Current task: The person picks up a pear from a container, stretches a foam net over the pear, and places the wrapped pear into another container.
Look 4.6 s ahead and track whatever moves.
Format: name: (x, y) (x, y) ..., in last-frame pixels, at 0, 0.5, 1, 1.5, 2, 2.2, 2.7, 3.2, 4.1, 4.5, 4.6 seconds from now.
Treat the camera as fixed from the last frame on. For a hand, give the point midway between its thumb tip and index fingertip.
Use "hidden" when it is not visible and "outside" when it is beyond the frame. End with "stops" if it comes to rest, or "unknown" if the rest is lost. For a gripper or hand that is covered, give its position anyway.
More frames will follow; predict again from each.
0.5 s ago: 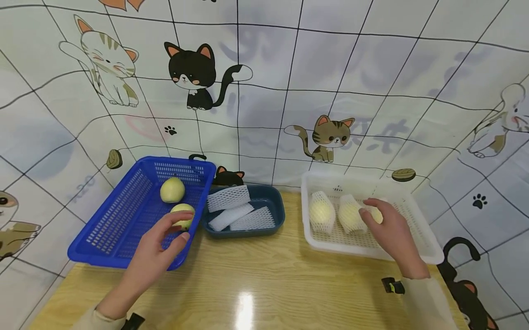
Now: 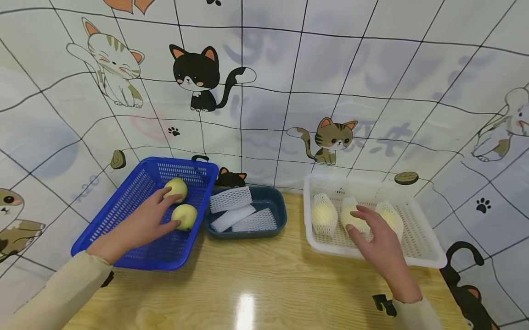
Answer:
yellow pear: (184, 217) (184, 217) (188, 219) (188, 217) (173, 210) (170, 202) (187, 204) (208, 220) (249, 273) (257, 283) (259, 285)
left hand: (185, 210) (191, 218) (194, 223) (189, 222) (180, 208) (176, 200) (190, 194) (212, 211) (255, 259) (263, 272) (264, 273)
right hand: (354, 220) (336, 236) (322, 249) (274, 261) (213, 264) (210, 266) (254, 238) (272, 232) (271, 270) (268, 282) (267, 284)

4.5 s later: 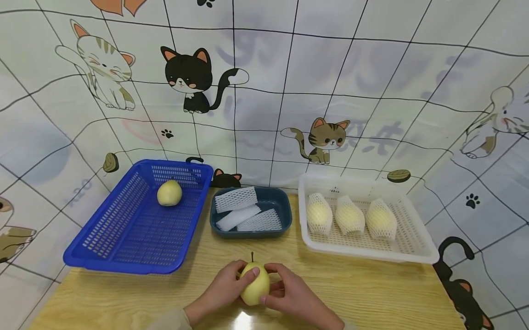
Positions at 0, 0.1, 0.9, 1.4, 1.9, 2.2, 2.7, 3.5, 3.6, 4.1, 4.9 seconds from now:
yellow pear: (254, 283) (255, 285) (255, 289) (256, 293) stops
white foam net sleeve: (236, 199) (236, 199) (236, 199) (236, 199) (236, 199) (236, 199) (236, 199) (239, 198) (240, 196) (241, 203) (247, 230)
left hand: (260, 272) (260, 273) (254, 281) (254, 283) (251, 278) (249, 265) (250, 224) (237, 194) (237, 193) (239, 196) (249, 219)
right hand: (265, 282) (264, 285) (265, 289) (265, 289) (269, 287) (274, 280) (287, 253) (286, 251) (287, 250) (283, 243) (260, 247)

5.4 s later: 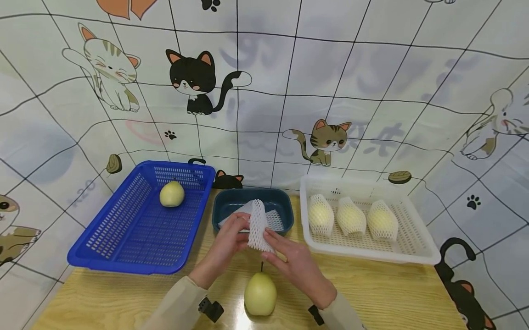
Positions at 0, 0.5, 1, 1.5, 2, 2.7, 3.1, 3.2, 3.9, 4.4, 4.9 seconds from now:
white foam net sleeve: (260, 226) (268, 223) (266, 224) (270, 236) (265, 241) (262, 241) (259, 249) (259, 250) (267, 250) stops
left hand: (253, 217) (263, 229) (266, 234) (266, 236) (253, 221) (248, 218) (245, 232) (245, 237) (257, 253) (256, 262) (256, 260)
right hand: (266, 245) (276, 236) (277, 231) (287, 230) (285, 231) (285, 234) (274, 252) (276, 255) (286, 253) (282, 260) (280, 262)

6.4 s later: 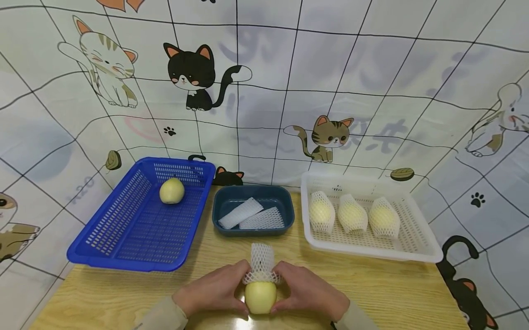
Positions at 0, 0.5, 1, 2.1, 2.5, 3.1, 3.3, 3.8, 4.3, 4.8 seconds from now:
yellow pear: (260, 293) (262, 283) (261, 280) (263, 274) (264, 264) (259, 255) (262, 254) (266, 251) (269, 250) (270, 249)
white foam net sleeve: (262, 265) (265, 265) (265, 264) (264, 263) (266, 255) (263, 249) (265, 251) (266, 248) stops
left hand: (253, 299) (254, 291) (253, 288) (257, 276) (258, 267) (257, 258) (259, 257) (258, 255) (259, 256) (251, 238)
right hand: (274, 295) (278, 292) (278, 291) (280, 289) (282, 282) (280, 268) (282, 255) (279, 240) (277, 239) (271, 241)

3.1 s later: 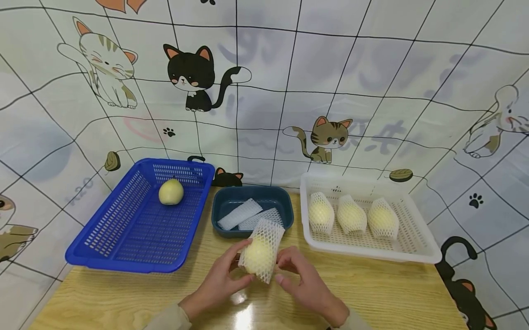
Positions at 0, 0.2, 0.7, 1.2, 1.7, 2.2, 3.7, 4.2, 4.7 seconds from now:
yellow pear: (259, 256) (262, 255) (265, 252) (269, 250) (269, 250) (257, 249) (252, 247) (256, 248) (266, 252)
left hand: (257, 259) (259, 258) (257, 256) (259, 257) (250, 239) (248, 239) (256, 240) (260, 242) (260, 243)
right hand: (280, 269) (282, 256) (278, 241) (276, 240) (271, 242) (270, 244) (274, 238) (271, 239) (268, 243)

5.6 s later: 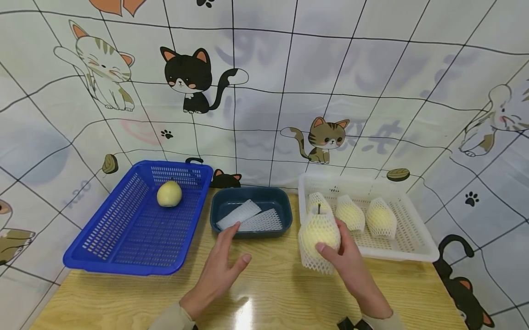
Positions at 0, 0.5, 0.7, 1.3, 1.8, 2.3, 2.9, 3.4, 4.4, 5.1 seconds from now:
yellow pear: (319, 238) (353, 218) (353, 219) (344, 231) stops
white foam net sleeve: (319, 241) (353, 217) (353, 218) (345, 230) stops
left hand: (248, 238) (244, 239) (240, 238) (236, 236) (236, 238) (236, 238) (203, 224) (160, 195) (173, 179) (179, 187)
right hand: (325, 228) (354, 215) (353, 218) (345, 232) (338, 226) (341, 220) (316, 229) (242, 249) (190, 244) (190, 244)

